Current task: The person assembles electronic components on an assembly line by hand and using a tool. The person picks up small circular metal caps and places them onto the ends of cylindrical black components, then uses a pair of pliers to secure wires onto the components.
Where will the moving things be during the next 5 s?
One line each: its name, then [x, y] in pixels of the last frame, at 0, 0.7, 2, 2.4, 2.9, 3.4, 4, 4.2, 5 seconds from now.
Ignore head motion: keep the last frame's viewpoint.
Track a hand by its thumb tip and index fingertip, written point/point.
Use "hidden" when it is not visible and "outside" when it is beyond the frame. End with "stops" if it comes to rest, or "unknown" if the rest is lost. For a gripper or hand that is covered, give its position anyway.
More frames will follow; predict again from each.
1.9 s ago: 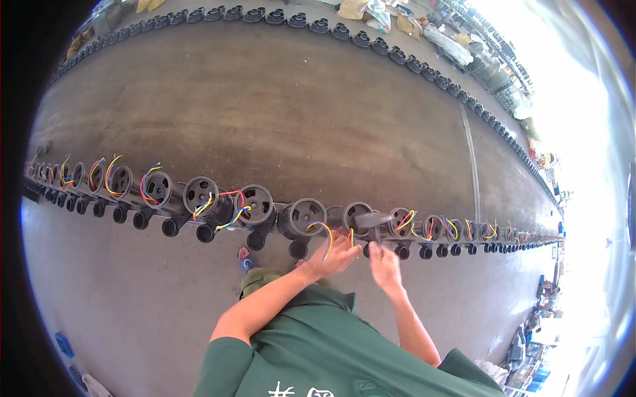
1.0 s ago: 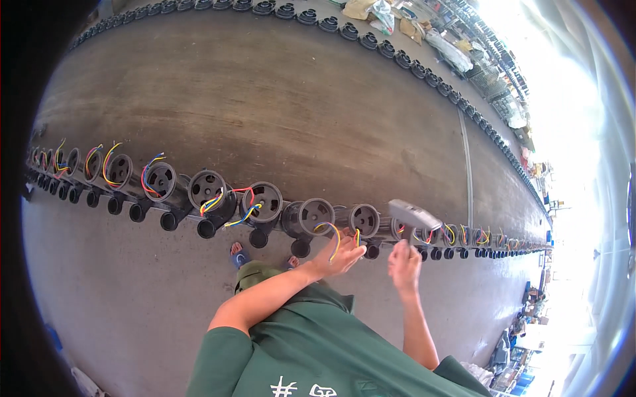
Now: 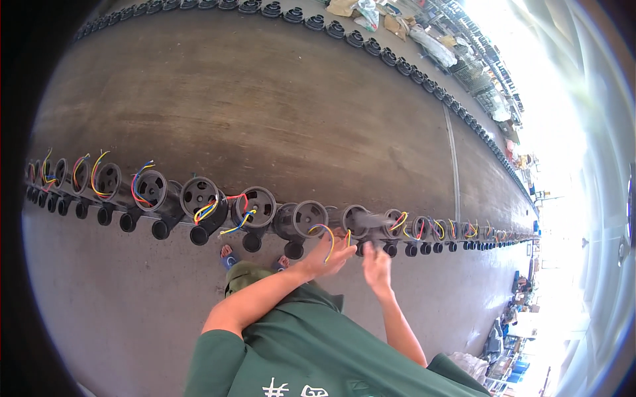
steel hammer with dark handle: [375, 229] [369, 230] [407, 223] [403, 224] [419, 221] [421, 225] [396, 227] [421, 223] [419, 228]
left hand: [346, 257]/[350, 251] [343, 260]/[352, 250] [380, 252]/[385, 247] [377, 252]/[382, 249] [378, 253]/[383, 249] [377, 252]/[384, 248] [375, 252]/[388, 243] [382, 257]/[397, 243] [408, 236]/[397, 217]
right hand: [369, 242]/[366, 256] [364, 245]/[361, 259] [410, 242]/[407, 254] [407, 242]/[403, 256] [416, 240]/[411, 254] [412, 240]/[408, 253] [398, 241]/[395, 251] [422, 240]/[419, 251] [425, 241]/[423, 247]

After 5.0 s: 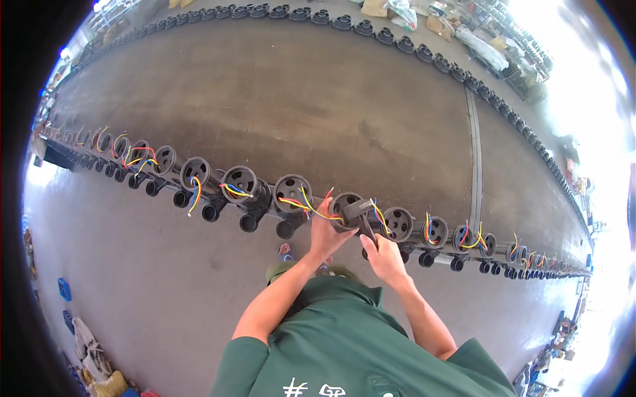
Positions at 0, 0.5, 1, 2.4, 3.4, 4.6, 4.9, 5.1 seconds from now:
steel hammer with dark handle: [362, 216] [371, 209] [392, 205] [345, 206] [434, 235] [416, 231] [433, 221] [415, 228]
left hand: [355, 228]/[335, 199] [354, 228]/[335, 200] [355, 229]/[336, 201] [330, 226]/[323, 217] [389, 244]/[371, 211] [394, 240]/[380, 211] stops
right hand: [364, 236]/[370, 246] [373, 228]/[374, 246] [387, 230]/[386, 250] [352, 237]/[354, 247] [424, 258]/[420, 269] [414, 246]/[415, 260] [427, 244]/[426, 259] [414, 245]/[417, 259]

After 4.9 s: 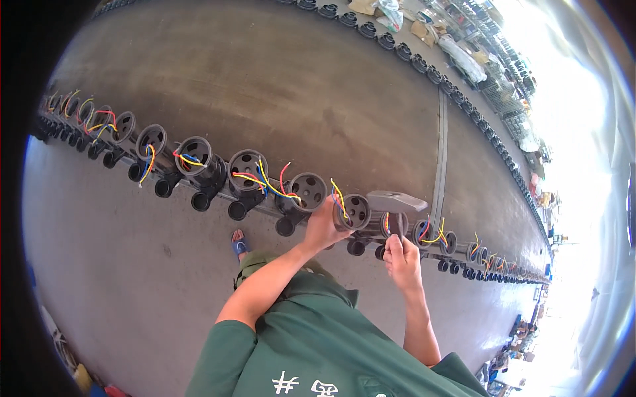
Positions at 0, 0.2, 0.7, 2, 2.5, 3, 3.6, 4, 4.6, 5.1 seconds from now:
steel hammer with dark handle: [396, 212] [376, 220] [372, 221] [404, 231] [408, 226] [417, 225] [435, 231] [432, 226] [405, 239] [463, 240]
left hand: [353, 228]/[341, 197] [353, 227]/[341, 198] [353, 229]/[342, 198] [374, 248]/[355, 218] [383, 239]/[374, 211] [381, 237]/[372, 211] [385, 239]/[375, 215] [383, 239]/[374, 212] [382, 243]/[375, 212] [384, 253]/[378, 237]
right hand: [388, 236]/[386, 252] [374, 237]/[376, 252] [369, 239]/[372, 251] [407, 252]/[403, 263] [408, 246]/[405, 259] [416, 246]/[410, 260] [418, 248]/[411, 263] [421, 245]/[413, 261] [398, 253]/[397, 267] [448, 254]/[441, 269]

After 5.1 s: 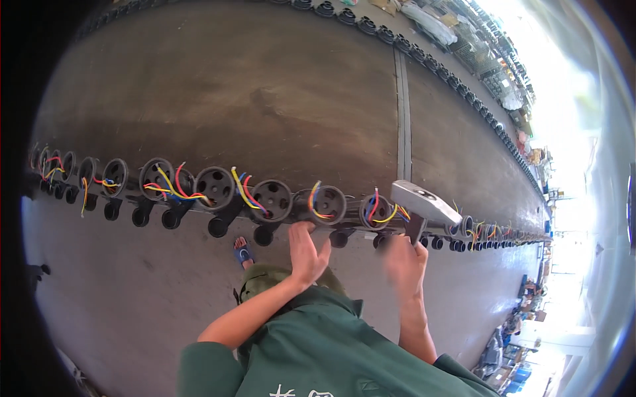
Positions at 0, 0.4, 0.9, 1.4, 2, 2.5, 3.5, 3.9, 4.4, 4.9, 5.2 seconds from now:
steel hammer with dark handle: [420, 213] [426, 222] [380, 211] [392, 205] [411, 205] [416, 211] [400, 222] [436, 215] [434, 215] [440, 216] [428, 214]
left hand: [329, 240]/[317, 223] [386, 230]/[375, 223] [366, 244]/[364, 244] [371, 247]/[369, 245] [368, 248]/[370, 244] [367, 250]/[370, 245] [364, 252]/[365, 238] [395, 230]/[380, 206] [401, 229]/[387, 204] stops
right hand: [400, 235]/[395, 254] [414, 246]/[412, 254] [387, 231]/[387, 239] [400, 225]/[400, 241] [409, 227]/[403, 245] [406, 230]/[400, 248] [408, 246]/[402, 249] [440, 235]/[434, 243] [436, 235]/[436, 244] [431, 235]/[430, 244] [432, 234]/[429, 246]

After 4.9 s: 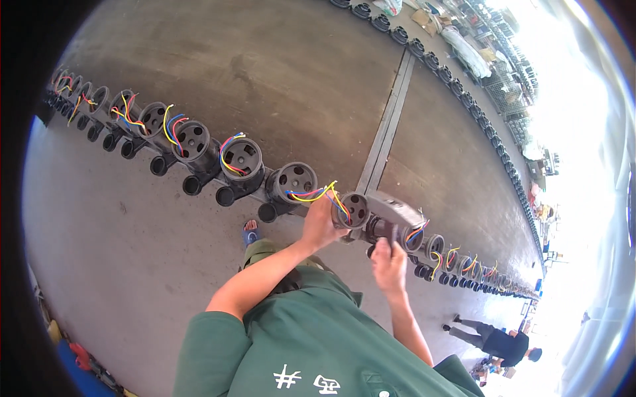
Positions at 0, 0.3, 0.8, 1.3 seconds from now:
steel hammer with dark handle: [394, 219] [378, 213] [383, 221] [362, 212]
right hand: [374, 240]/[373, 251] [375, 238]/[371, 254] [375, 241]/[370, 258] [362, 236]/[362, 247]

